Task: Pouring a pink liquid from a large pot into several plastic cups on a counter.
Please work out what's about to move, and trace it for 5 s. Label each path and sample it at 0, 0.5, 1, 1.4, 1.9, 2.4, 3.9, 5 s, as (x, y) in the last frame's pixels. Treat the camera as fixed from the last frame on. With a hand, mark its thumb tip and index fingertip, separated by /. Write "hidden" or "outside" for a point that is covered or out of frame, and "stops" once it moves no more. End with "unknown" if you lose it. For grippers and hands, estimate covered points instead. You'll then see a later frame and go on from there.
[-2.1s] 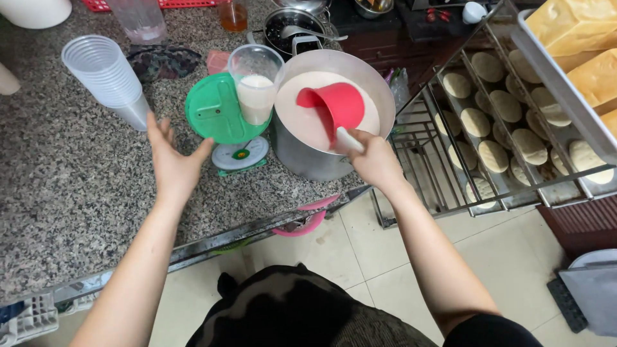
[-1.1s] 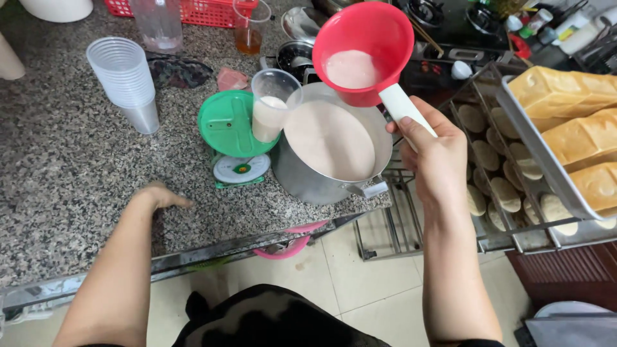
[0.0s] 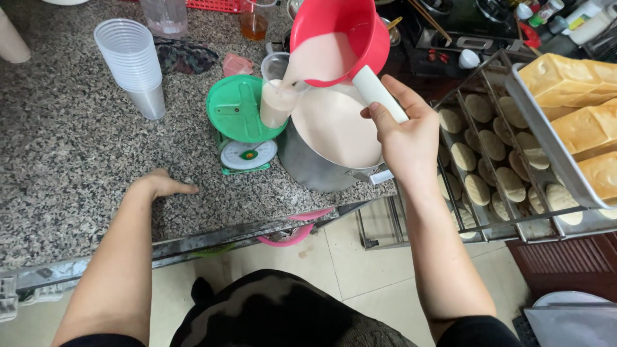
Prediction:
red scoop with white handle: (339, 40) (341, 49) (340, 53) (339, 55) (339, 56) (336, 56) (349, 104) (336, 69)
clear plastic cup: (281, 91) (281, 91) (281, 91) (281, 91) (281, 91) (281, 91) (224, 50) outside
left hand: (196, 193)/(170, 183) (195, 195)/(173, 186) (194, 197)/(171, 188) (195, 198)/(170, 187) (195, 196)/(169, 185) (195, 195)/(171, 187) (242, 53)/outside (20, 60)/outside
right hand: (373, 104)/(383, 78) (374, 100)/(384, 73) (373, 101)/(382, 73) (372, 102)/(381, 75) (371, 102)/(380, 75) (371, 102)/(380, 75) (374, 137)/(370, 128) (324, 84)/(330, 80)

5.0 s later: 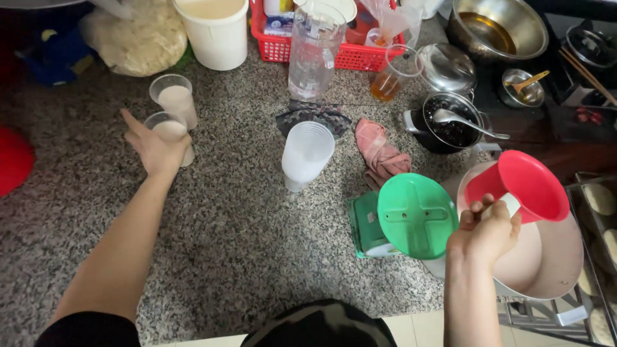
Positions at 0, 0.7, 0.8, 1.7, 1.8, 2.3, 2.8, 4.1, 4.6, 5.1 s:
red scoop with white handle: (519, 188) (519, 193) (521, 198) (541, 216) (543, 218) (536, 218) (568, 221) (541, 239) (544, 244) outside
clear plastic cup: hidden hidden hidden (316, 146) (321, 145) (420, 178) (485, 210) (485, 210) (476, 203) (471, 205)
left hand: (190, 138)/(118, 108) (267, 124)/(228, 92) (307, 136)/(272, 89) (333, 159)/(306, 104) (341, 154)/(317, 98) (429, 197)/(436, 135) (493, 230)/(506, 167) (491, 223)/(452, 180) (486, 230)/(458, 172) (482, 229)/(460, 175)
right hand: (499, 203)/(506, 198) (496, 204)/(505, 198) (497, 209)/(506, 202) (517, 231)/(520, 225) (518, 233)/(521, 226) (514, 235)/(518, 227) (559, 255)/(559, 241) (563, 300)/(549, 265) outside/(593, 273) outside

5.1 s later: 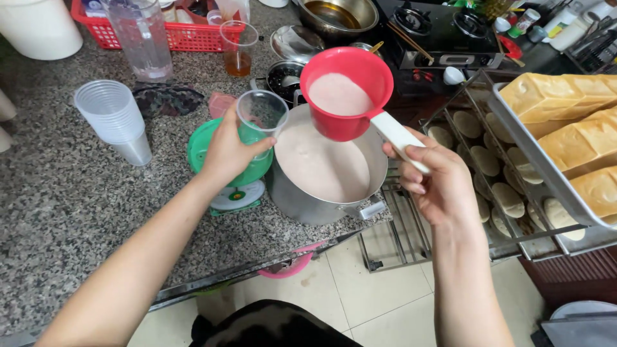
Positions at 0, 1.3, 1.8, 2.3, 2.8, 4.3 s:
red scoop with white handle: (346, 92) (320, 76) (323, 74) (324, 75) (323, 83) (318, 90)
left hand: (273, 142)/(244, 99) (271, 146)/(247, 109) (270, 147)/(241, 107) (267, 148)/(232, 106) (263, 148)/(225, 104) (263, 154)/(225, 110)
right hand: (412, 149)/(397, 127) (379, 139)/(374, 106) (379, 135)/(378, 100) (379, 134)/(380, 96) (378, 134)/(376, 97) (373, 132)/(370, 95)

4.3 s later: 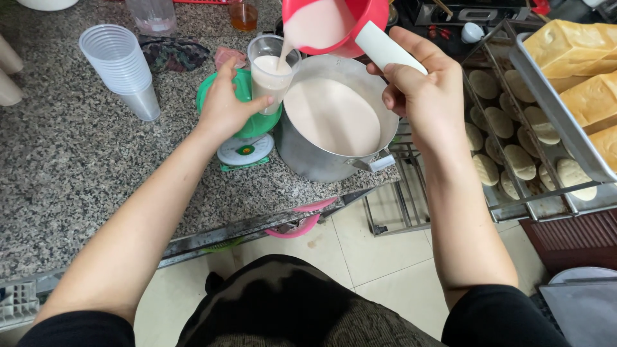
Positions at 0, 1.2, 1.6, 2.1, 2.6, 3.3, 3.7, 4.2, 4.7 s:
red scoop with white handle: (334, 21) (338, 104) (318, 110) (326, 98) (319, 89) (315, 89) (305, 81) (339, 97) (365, 102)
clear plastic cup: (272, 73) (258, 72) (185, 96) (44, 169) outside (0, 122) stops
left hand: (272, 103)/(232, 56) (289, 76)/(227, 17) (223, 102)/(107, 46) (58, 162)/outside outside (1, 82)/outside (87, 113)/(19, 22) (295, 137)/(257, 46) (339, 107)/(316, 33)
right hand: (391, 68)/(389, 28) (344, 139)/(338, 135) (320, 148)/(315, 137) (323, 149)/(318, 151) (317, 147)/(327, 144) (304, 151)/(323, 139) (287, 167)/(298, 161) (325, 166)/(324, 166) (344, 128)/(341, 133)

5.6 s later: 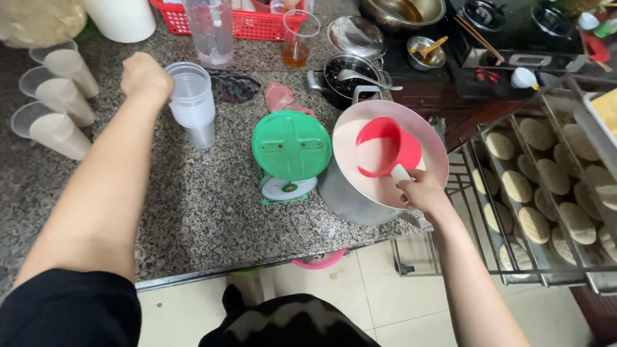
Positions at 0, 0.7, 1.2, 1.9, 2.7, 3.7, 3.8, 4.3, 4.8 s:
red scoop with white handle: (388, 148) (373, 154) (407, 153) (448, 88) (412, 85) (416, 90) (416, 91) (413, 100) (410, 99)
clear plastic cup: (188, 87) (245, 96) (241, 55) (325, 128) (323, 131) stops
stack of clear plastic cups: (193, 106) (248, 111) (240, 111) stops
left hand: (163, 84)/(151, 76) (227, 87)/(209, 84) (220, 42)/(216, 52) (311, 106)/(308, 117) (311, 111)/(307, 120) (296, 113)/(304, 123) (295, 114)/(303, 123) (294, 118)/(299, 127) (294, 118)/(298, 129)
right hand: (401, 185)/(398, 182) (404, 192)/(398, 184) (441, 211)/(432, 196) (487, 182)/(476, 145) (448, 174)/(440, 135) (452, 172)/(449, 131) stops

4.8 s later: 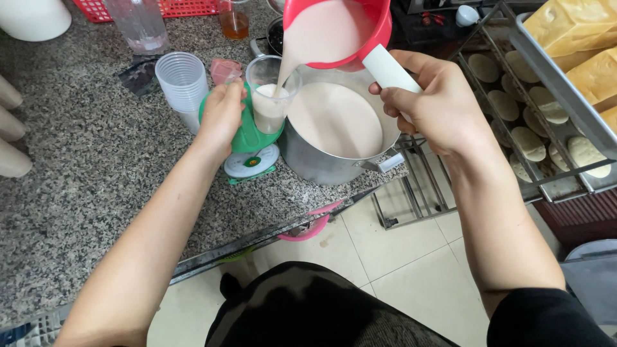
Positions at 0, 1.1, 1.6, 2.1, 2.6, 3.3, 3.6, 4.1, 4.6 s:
red scoop with white handle: (336, 29) (334, 29) (333, 30) (359, 35) (358, 109) (333, 98) (328, 103) (331, 104) (349, 100)
clear plastic cup: (272, 93) (271, 94) (273, 93) (272, 91) (262, 89) (34, 177) (3, 190) outside outside
left hand: (239, 81)/(246, 93) (240, 84)/(248, 94) (239, 84)/(247, 93) (260, 81)/(240, 72) (285, 95)/(232, 31) (39, 162)/outside (15, 180)/outside (169, 91)/(138, 63) (201, 82)/(160, 34)
right hand: (386, 95)/(376, 55) (383, 95)/(373, 54) (382, 94)/(372, 54) (406, 90)/(393, 69) (376, 144)/(374, 140) (335, 120)/(336, 116) (327, 118)/(332, 114) (327, 128)/(329, 126) (347, 140)/(349, 132)

